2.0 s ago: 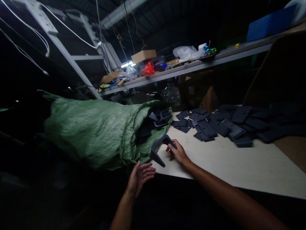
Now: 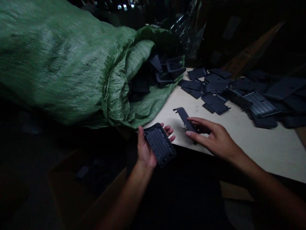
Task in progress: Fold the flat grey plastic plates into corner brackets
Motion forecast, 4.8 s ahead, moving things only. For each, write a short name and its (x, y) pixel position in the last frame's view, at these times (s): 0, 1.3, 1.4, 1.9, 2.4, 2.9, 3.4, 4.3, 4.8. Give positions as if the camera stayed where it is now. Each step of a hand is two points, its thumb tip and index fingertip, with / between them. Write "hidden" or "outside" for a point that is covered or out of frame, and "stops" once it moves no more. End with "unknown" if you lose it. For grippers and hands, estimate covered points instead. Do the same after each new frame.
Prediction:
grey U-shaped plastic bracket: (160, 145) (173, 143) (169, 143) (171, 147) (179, 153) (185, 151) (171, 130) (171, 136) (170, 136)
flat grey plastic plate: (187, 121) (175, 155) (171, 156) (174, 160) (180, 157) (183, 150) (168, 130) (171, 150) (170, 153)
left hand: (140, 125)/(162, 125) (163, 129)/(182, 122) (152, 121)/(173, 119) (168, 124)/(169, 133) (177, 134)/(164, 146) (175, 137)/(172, 146) (163, 131)/(163, 133) (171, 121)/(173, 124) (170, 121)/(172, 125)
right hand: (188, 133)/(187, 119) (176, 133)/(168, 133) (172, 141)/(165, 136) (172, 153)/(172, 150) (183, 141)/(182, 146) (178, 132)/(185, 143) (185, 121)/(176, 131) (174, 150)/(170, 140) (175, 147)/(167, 139)

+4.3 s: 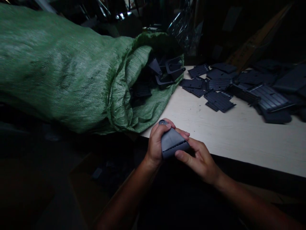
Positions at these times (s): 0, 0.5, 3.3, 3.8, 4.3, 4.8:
grey U-shaped plastic bracket: (171, 140) (169, 140) hidden hidden hidden (168, 133)
flat grey plastic plate: (174, 151) (172, 154) hidden hidden hidden (170, 143)
thin metal pick tool: hidden hidden outside outside (235, 77) (193, 144)
right hand: (174, 153)/(171, 144) (174, 151)/(168, 142) outside outside (253, 92)/(236, 84) (200, 140)/(196, 140)

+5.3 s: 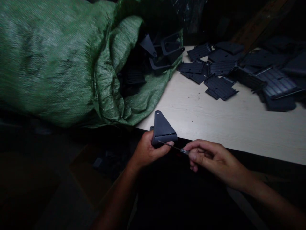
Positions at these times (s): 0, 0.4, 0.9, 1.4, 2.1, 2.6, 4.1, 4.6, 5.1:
grey U-shaped plastic bracket: (163, 128) (165, 131) (164, 134) (164, 131) (159, 122) (171, 121) hidden hidden (184, 131)
flat grey plastic plate: (164, 139) (165, 144) (163, 149) (163, 146) (159, 136) (171, 135) hidden hidden (185, 149)
thin metal pick tool: (178, 149) (189, 144) (178, 147) (176, 145) (187, 138) (193, 135) hidden hidden hidden
left hand: (173, 144)/(171, 142) (172, 150)/(166, 149) (167, 152)/(160, 150) (167, 148)/(158, 148) (164, 139)/(152, 143) (177, 139)/(178, 137) unknown
right hand: (189, 154)/(182, 151) (191, 155)/(186, 160) (185, 151)/(189, 163) (183, 149)/(181, 157) (195, 146)/(188, 152) (179, 142)/(178, 133) unknown

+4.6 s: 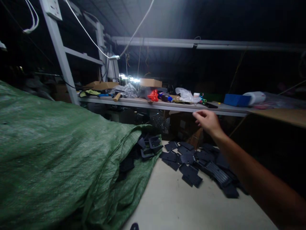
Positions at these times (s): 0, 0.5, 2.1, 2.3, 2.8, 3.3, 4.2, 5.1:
grey U-shaped plastic bracket: hidden (170, 218) outside outside outside outside outside outside
right hand: (192, 114)/(192, 116) outside outside outside (193, 228)/(187, 229) outside outside outside

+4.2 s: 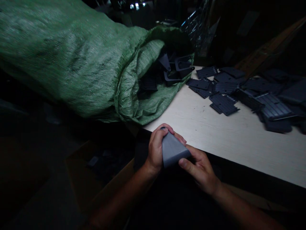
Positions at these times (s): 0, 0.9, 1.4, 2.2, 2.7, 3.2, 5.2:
grey U-shaped plastic bracket: (173, 149) (108, 155) hidden hidden hidden hidden hidden
flat grey plastic plate: (176, 160) (108, 158) hidden hidden hidden hidden hidden
green woven sack: (93, 61) (93, 61) (93, 61) (93, 61) (93, 61) (101, 48) (83, 58)
left hand: (167, 129)/(173, 134) (99, 157)/(106, 157) (139, 138)/(139, 138) (142, 147)/(136, 153) (142, 90)/(142, 93) (116, 59)/(111, 62) (165, 81)/(168, 66)
right hand: (179, 159)/(176, 159) (178, 149)/(178, 139) unknown

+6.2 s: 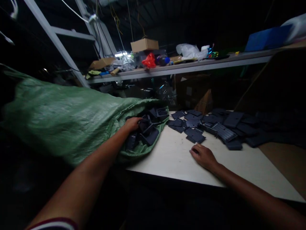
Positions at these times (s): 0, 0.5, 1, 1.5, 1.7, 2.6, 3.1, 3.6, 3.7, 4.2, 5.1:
grey U-shaped plastic bracket: (142, 123) (132, 117) (161, 174) (159, 169) (165, 167) (159, 171) (162, 162) (161, 162) (161, 162) (161, 160) (159, 163)
flat grey plastic plate: (208, 129) (211, 128) (205, 129) (185, 148) (181, 145) (185, 147) (167, 160) (166, 162) (165, 161) (164, 159) (164, 172)
left hand: (140, 125)/(144, 120) (133, 120)/(134, 111) (157, 167)/(175, 169) (154, 156)/(166, 164) (163, 158)/(168, 157) (147, 153)/(169, 153) (150, 148)/(166, 147) (152, 148)/(166, 149) (152, 148)/(167, 149) (153, 146)/(167, 148) (154, 145)/(160, 145)
right hand: (192, 151)/(193, 153) (210, 132)/(210, 127) (207, 133)/(206, 130) (184, 154)/(186, 146) (178, 151)/(175, 151) (185, 154)/(185, 146) (168, 174)/(167, 157) (166, 176)/(166, 160) (166, 175)/(166, 159) (165, 175)/(164, 158) (162, 170)/(160, 162)

